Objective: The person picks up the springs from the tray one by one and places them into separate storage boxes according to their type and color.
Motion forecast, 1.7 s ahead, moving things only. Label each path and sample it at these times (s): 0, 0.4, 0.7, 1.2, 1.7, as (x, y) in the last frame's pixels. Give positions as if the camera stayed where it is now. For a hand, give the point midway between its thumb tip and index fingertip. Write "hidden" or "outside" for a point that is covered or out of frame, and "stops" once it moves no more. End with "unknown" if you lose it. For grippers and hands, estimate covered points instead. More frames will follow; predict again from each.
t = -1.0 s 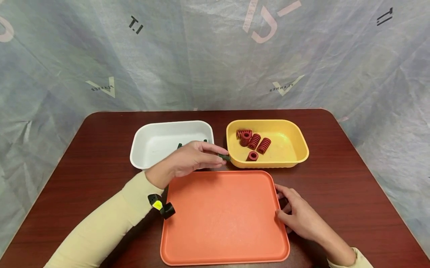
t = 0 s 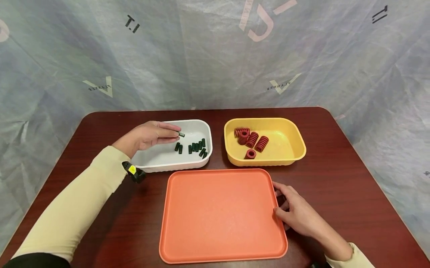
small green spring: (181, 134) (177, 141) (177, 142) (175, 139) (175, 139)
left hand: (179, 133) (176, 139) (175, 141) (170, 138) (172, 141)

